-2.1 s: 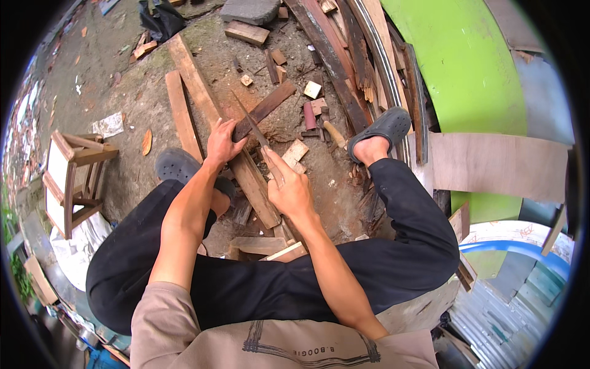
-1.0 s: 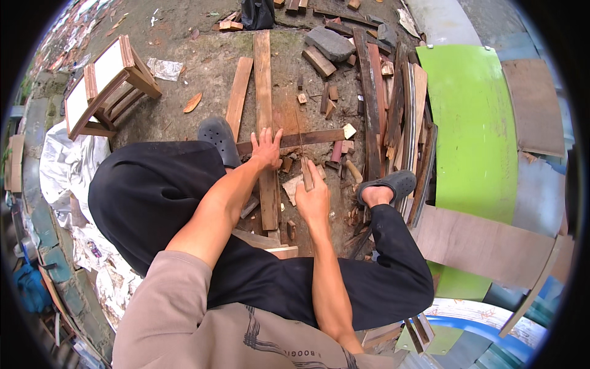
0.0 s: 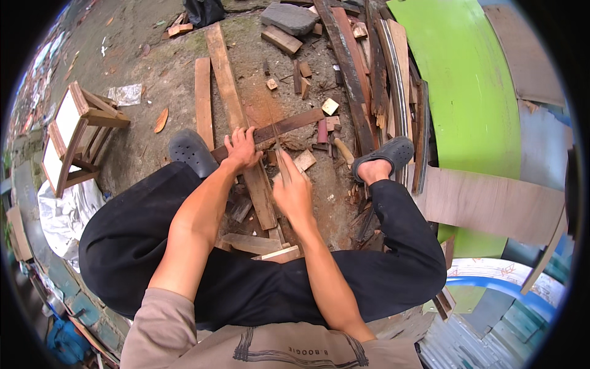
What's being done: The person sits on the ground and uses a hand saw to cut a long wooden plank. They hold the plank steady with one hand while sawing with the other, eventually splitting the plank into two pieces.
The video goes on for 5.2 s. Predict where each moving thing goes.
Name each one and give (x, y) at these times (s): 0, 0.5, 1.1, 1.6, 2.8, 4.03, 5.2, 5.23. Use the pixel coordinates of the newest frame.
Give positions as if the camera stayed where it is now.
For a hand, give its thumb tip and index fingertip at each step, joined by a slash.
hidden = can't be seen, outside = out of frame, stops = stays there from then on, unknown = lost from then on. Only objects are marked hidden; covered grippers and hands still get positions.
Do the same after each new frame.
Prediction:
hand saw with wooden handle: (278, 148) (277, 132) (281, 164) (287, 182) (277, 145) (275, 129) (281, 165) (278, 153)
left hand: (259, 156)/(249, 130) (257, 158)/(247, 130) (255, 159)/(246, 129) (258, 161)/(248, 129) (255, 161)/(245, 130) (255, 158)/(245, 126) (251, 165)/(240, 130) (251, 165)/(240, 130)
right hand: (283, 187)/(286, 160) (279, 176)/(282, 149) (287, 217)/(291, 183) (292, 229)/(298, 194) (284, 196)/(286, 164) (274, 172)/(280, 144) (280, 213)/(287, 181) (275, 203)/(282, 172)

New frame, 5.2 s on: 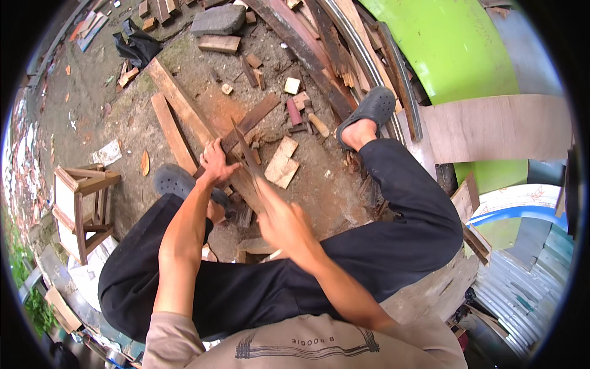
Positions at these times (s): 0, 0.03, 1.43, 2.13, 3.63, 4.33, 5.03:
hand saw with wooden handle: (251, 161) (246, 151) (248, 146) (266, 175) (256, 162) (247, 149) (245, 142)
right hand: (266, 208)/(263, 175) (260, 199)/(258, 166) (263, 192)/(258, 163) (289, 226)/(284, 192) (271, 210)/(267, 178) (263, 192)/(257, 161) (258, 187)/(254, 158)

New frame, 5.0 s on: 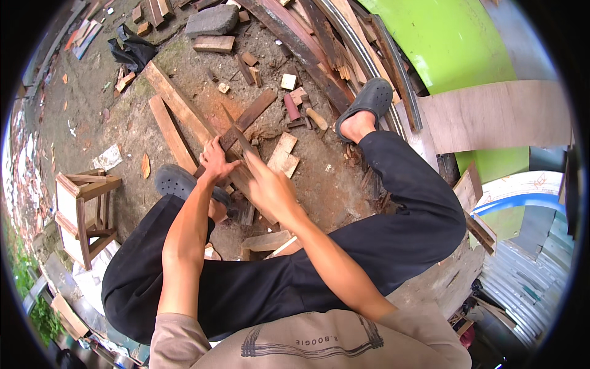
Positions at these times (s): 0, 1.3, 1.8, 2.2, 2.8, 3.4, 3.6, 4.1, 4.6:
hand saw with wooden handle: (243, 142) (243, 142) (238, 130) (238, 128) (241, 138) (263, 170) (239, 132) (243, 135) (245, 145)
right hand: (258, 187)/(254, 157) (264, 181)/(258, 153) (257, 167)/(252, 144) (259, 174)/(252, 146) (262, 178)/(254, 150) (288, 221)/(282, 188) (257, 174)/(252, 146) (254, 176)/(251, 148) (258, 190)/(255, 159)

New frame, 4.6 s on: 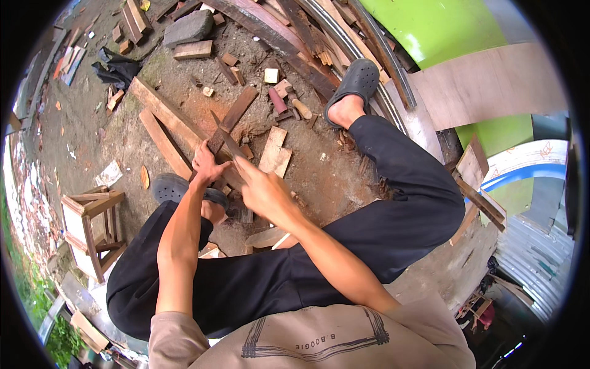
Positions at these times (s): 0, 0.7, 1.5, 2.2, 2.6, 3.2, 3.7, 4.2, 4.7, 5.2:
hand saw with wooden handle: (231, 146) (229, 137) (238, 150) (241, 157) (233, 147) (241, 164) (235, 152) (234, 144) stops
right hand: (249, 189)/(243, 158) (249, 181)/(243, 153) (261, 195)/(253, 165) (266, 202)/(256, 171) (258, 188)/(248, 159) (267, 205)/(257, 173) (255, 192)/(247, 162) (249, 180)/(244, 150) (258, 182)/(249, 154) (253, 182)/(246, 154)

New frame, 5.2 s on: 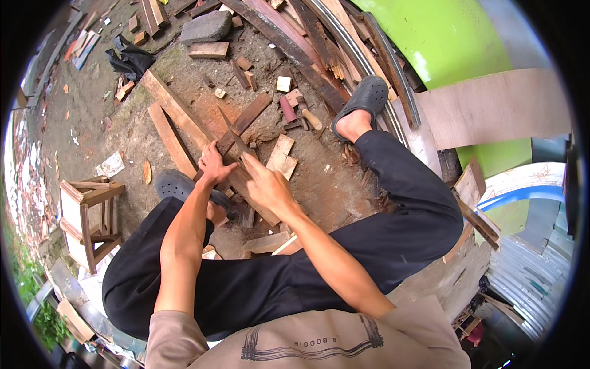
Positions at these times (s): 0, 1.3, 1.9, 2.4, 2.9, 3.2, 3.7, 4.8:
hand saw with wooden handle: (240, 143) (239, 140) (262, 171) (316, 176) (313, 169) (279, 171) (257, 152) (262, 153)
long dark brown wooden plank: (207, 162) (210, 160) (209, 161) (219, 168) (219, 168) (216, 167) (211, 162) (207, 162)
left hand: (237, 165)/(215, 141) (236, 165)/(214, 140) (236, 166)/(214, 140) (240, 144)/(214, 121) (270, 181)/(259, 171) (234, 156)/(213, 130) (240, 165)/(217, 135) (237, 158)/(214, 135)
right hand: (258, 186)/(252, 158) (256, 187)/(252, 157) (279, 218)/(276, 184) (328, 225)/(332, 191) (326, 220)/(328, 192) (295, 216)/(298, 190) (267, 189)/(270, 165) (272, 182)/(274, 160)

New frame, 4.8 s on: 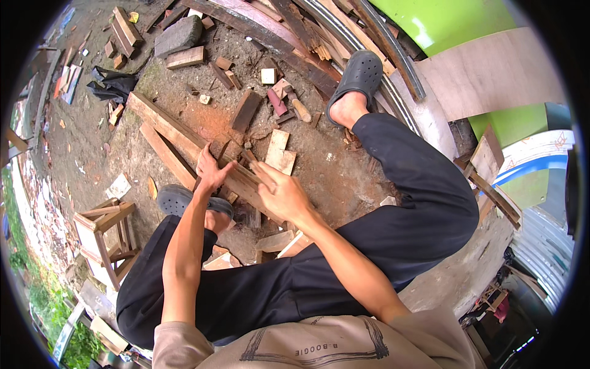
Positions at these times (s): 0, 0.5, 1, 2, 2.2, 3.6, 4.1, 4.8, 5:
hand saw with wooden handle: (249, 159) (309, 189) (310, 187) (312, 193) (292, 200) (229, 146) (235, 139) (207, 167) (197, 177)
long dark brown wooden plank: (203, 173) (200, 180) (201, 187) (204, 185) (204, 185) (212, 189) (214, 193) (179, 228) (180, 237)
left hand: (234, 161)/(208, 142) (218, 132)/(212, 134) (216, 124)/(206, 130) (252, 176)/(251, 171) (250, 178)/(247, 181) (191, 198)/(205, 200) (199, 204)/(206, 203) (172, 230)/(177, 215) (185, 231)/(183, 221)
right hand: (263, 187)/(263, 163) (327, 218)/(326, 188) (325, 216)/(325, 186) (336, 229)/(340, 203) (327, 235)/(327, 207) (268, 170)/(264, 145) (267, 159)/(265, 138) (239, 186)/(230, 168) (234, 200)/(227, 188)

